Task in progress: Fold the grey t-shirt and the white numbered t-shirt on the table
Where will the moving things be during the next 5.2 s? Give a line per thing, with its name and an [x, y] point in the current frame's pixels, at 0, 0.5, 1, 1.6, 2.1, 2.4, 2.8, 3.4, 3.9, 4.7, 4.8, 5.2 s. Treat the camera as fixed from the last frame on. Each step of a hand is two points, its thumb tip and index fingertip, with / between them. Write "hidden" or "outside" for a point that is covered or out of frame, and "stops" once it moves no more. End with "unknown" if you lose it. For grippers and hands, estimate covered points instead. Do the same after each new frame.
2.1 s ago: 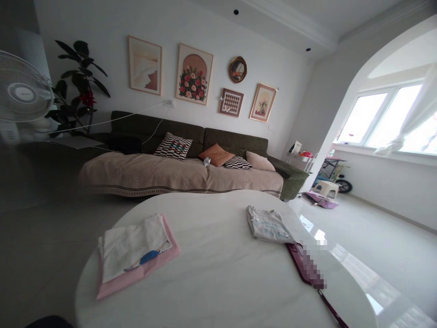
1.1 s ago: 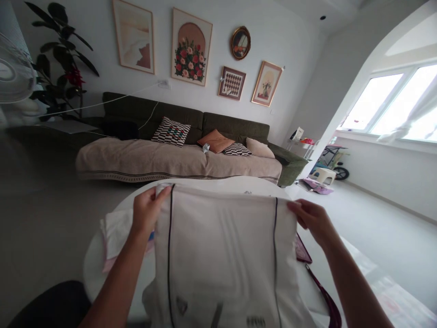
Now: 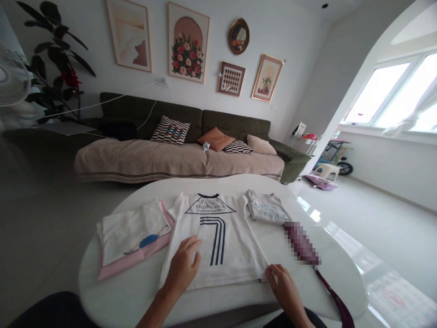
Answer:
left hand: [194, 253]/[200, 241] [211, 235]/[207, 222] [213, 234]/[208, 221] [213, 234]/[208, 221] [213, 234]/[208, 220] [213, 235]/[209, 222] [209, 238]/[209, 222] [208, 241]/[210, 223] [213, 236]/[209, 221] [162, 279]/[163, 261] [166, 278]/[167, 267] [166, 274]/[167, 269]
right hand: [268, 271]/[266, 276] [255, 232]/[256, 236] unknown

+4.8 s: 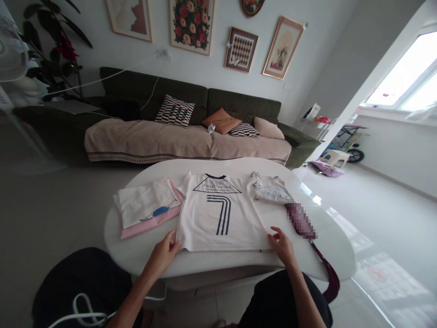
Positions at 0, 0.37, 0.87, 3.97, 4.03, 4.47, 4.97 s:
white t-shirt with navy number 7: [219, 212] [219, 211] [218, 220] [224, 225] stops
left hand: [177, 240]/[177, 232] [177, 237]/[177, 233] [176, 250]/[175, 249] [209, 195]/[207, 186] [209, 195]/[207, 187] [213, 194]/[210, 185] [215, 208]/[214, 197]
right hand: [268, 232]/[269, 228] [271, 236]/[271, 239] [251, 230]/[248, 224] unknown

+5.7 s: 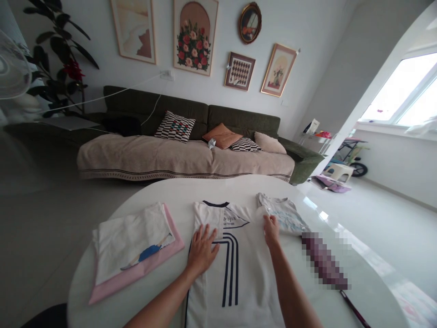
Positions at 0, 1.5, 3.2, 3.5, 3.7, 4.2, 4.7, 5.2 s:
white t-shirt with navy number 7: [231, 264] [220, 269] [216, 264] [215, 264] [216, 265] [216, 264] [216, 265] [219, 260]
right hand: [264, 211]/[265, 208] [230, 296]/[230, 270] unknown

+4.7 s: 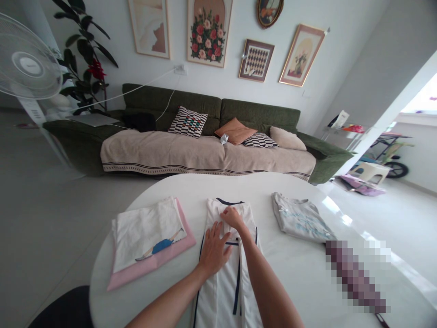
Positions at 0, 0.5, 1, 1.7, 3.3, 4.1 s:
white t-shirt with navy number 7: [228, 264] [231, 259] [231, 258] [228, 264] hidden [235, 253]
right hand: [222, 215]/[225, 211] [211, 203]/[214, 200] [211, 200]/[214, 197] [218, 206]/[221, 195] unknown

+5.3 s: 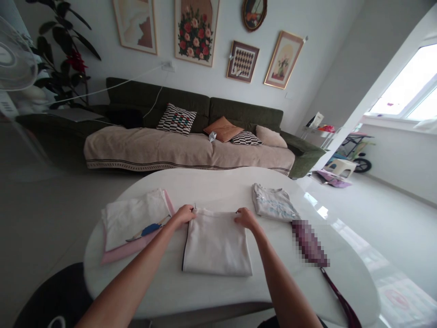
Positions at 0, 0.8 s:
left hand: [200, 206]/[199, 205] [200, 246]/[207, 239]
right hand: [233, 212]/[236, 209] [239, 253]/[234, 244]

